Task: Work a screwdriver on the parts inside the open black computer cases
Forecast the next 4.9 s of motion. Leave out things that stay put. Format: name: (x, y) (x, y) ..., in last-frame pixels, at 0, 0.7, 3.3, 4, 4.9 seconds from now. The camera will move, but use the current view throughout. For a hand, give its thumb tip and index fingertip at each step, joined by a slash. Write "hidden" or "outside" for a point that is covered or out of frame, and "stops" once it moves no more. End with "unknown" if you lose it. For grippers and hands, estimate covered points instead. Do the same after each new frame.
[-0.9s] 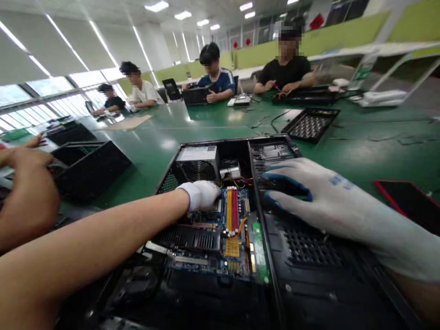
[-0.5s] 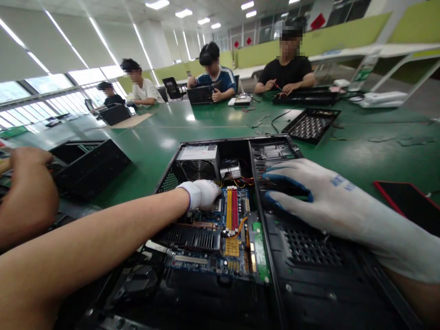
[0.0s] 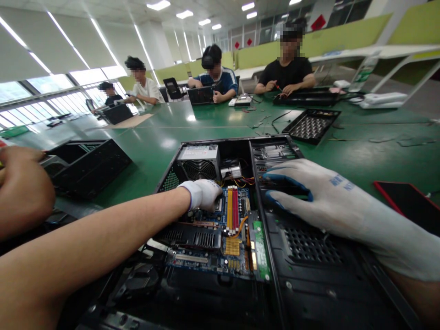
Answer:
large black computer case with blue motherboard: (234, 234) (234, 234) (102, 155) (73, 170) (73, 170)
black computer case with orange-logo fan: (201, 95) (201, 95) (201, 95) (201, 95) (184, 146)
left hand: (214, 211)/(218, 199) (215, 216)/(216, 201) (172, 217)/(176, 209) (173, 218)/(177, 212) (181, 159)/(176, 150)
right hand: (268, 194)/(264, 179) (269, 194)/(266, 178) (149, 170)/(155, 161) (230, 218)/(232, 204) (245, 238)/(241, 226)

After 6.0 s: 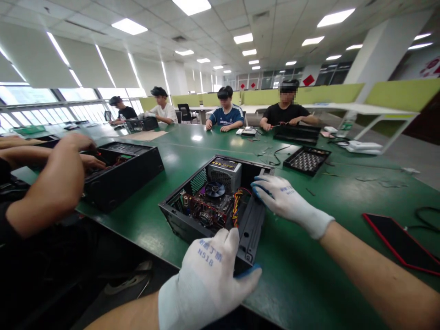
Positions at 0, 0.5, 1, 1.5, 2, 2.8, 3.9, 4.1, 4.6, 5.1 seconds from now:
black computer case with orange-logo fan: (219, 206) (230, 218) (240, 223) (243, 229) (240, 230) (240, 228) (252, 233) stops
black CPU fan with orange logo: (215, 191) (215, 191) (215, 191) (247, 208) (248, 210) (249, 237) (255, 234) stops
left hand: (256, 265)/(241, 232) (200, 296)/(215, 256) (172, 271)/(181, 230) (193, 275)/(197, 250) (193, 276)/(197, 251) (195, 275)/(198, 250) (247, 223)/(250, 215) (247, 225)/(250, 213) (248, 223)/(251, 215) (245, 223)/(244, 215)
right hand: (257, 189)/(252, 185) (260, 217)/(261, 220) (264, 272)/(256, 250) (250, 220)/(251, 204) (249, 225)/(241, 202) (258, 250)/(240, 231) (280, 212)/(274, 205) (281, 215)/(273, 208) stops

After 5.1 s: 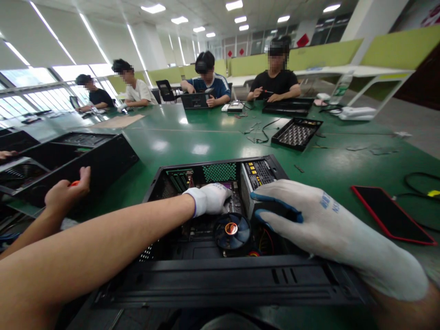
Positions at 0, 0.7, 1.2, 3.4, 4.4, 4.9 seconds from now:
black computer case with orange-logo fan: (227, 229) (227, 229) (227, 229) (158, 193) (43, 177) (43, 177)
right hand: (258, 214)/(252, 200) (259, 215)/(252, 201) (258, 215)/(253, 201) (195, 210)/(210, 174) (236, 232)/(238, 207) (245, 232)/(246, 211)

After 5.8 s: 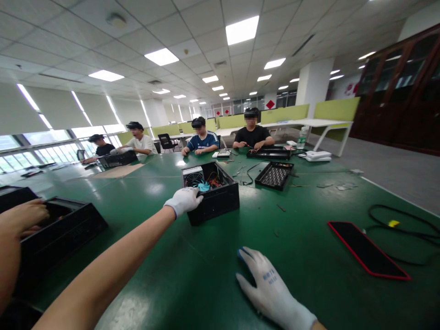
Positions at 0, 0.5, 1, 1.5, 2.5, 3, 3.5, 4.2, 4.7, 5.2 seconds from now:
black computer case with green motherboard: (211, 191) (201, 247) (197, 274) (200, 277) stops
teal CPU fan: (203, 187) (203, 187) (203, 187) (199, 249) (220, 231) (223, 222) (217, 221) stops
left hand: (204, 198)/(199, 195) (177, 295)/(174, 292) (168, 321)/(170, 302) (199, 277)/(192, 242) (223, 247)/(216, 214) (227, 234)/(222, 219) (206, 252)/(205, 241) (199, 268)/(208, 250) (199, 266)/(203, 251) (200, 264)/(207, 252)
right hand: (239, 275)/(239, 252) (273, 254)/(263, 234) (224, 231)/(223, 222) (216, 236)/(215, 233) (225, 228)/(223, 224) (223, 231)/(220, 227) (223, 232)/(220, 227) (222, 232)/(220, 229) stops

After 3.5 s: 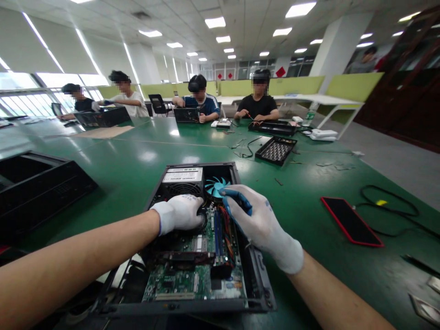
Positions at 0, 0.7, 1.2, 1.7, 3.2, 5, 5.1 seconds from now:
left hand: (202, 216)/(201, 207) (194, 229)/(203, 215) (193, 227)/(198, 215) (195, 226)/(201, 216) (197, 231)/(200, 216) (87, 211)/(89, 198) (66, 206)/(68, 194)
right hand: (225, 199)/(221, 193) (224, 199)/(221, 196) (224, 199)/(220, 196) (224, 199)/(220, 197) (224, 199)/(221, 196) (100, 187)/(119, 167) (125, 182)/(132, 167)

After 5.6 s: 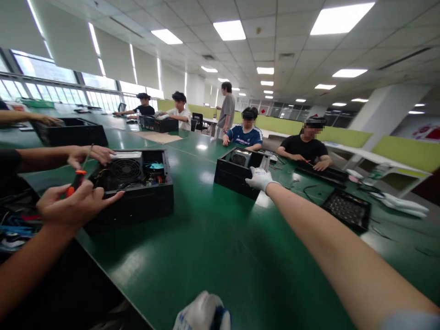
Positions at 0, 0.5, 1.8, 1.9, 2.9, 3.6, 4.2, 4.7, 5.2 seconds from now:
black computer case with loose RAM stick: (241, 171) (256, 196) outside outside outside outside outside stops
black CPU fan with teal logo: hidden hidden outside outside (377, 306) (383, 294) hidden hidden hidden
left hand: (89, 190)/(107, 186) (224, 311)/(226, 314) outside outside outside outside (314, 318)/(313, 298) (288, 305)/(293, 282) (290, 295)/(290, 282)
right hand: (247, 178)/(249, 171) (263, 201)/(267, 200) outside outside outside/(374, 324) (361, 287)/(356, 276) (420, 326)/(394, 304) (418, 328)/(397, 310) outside/(394, 307)

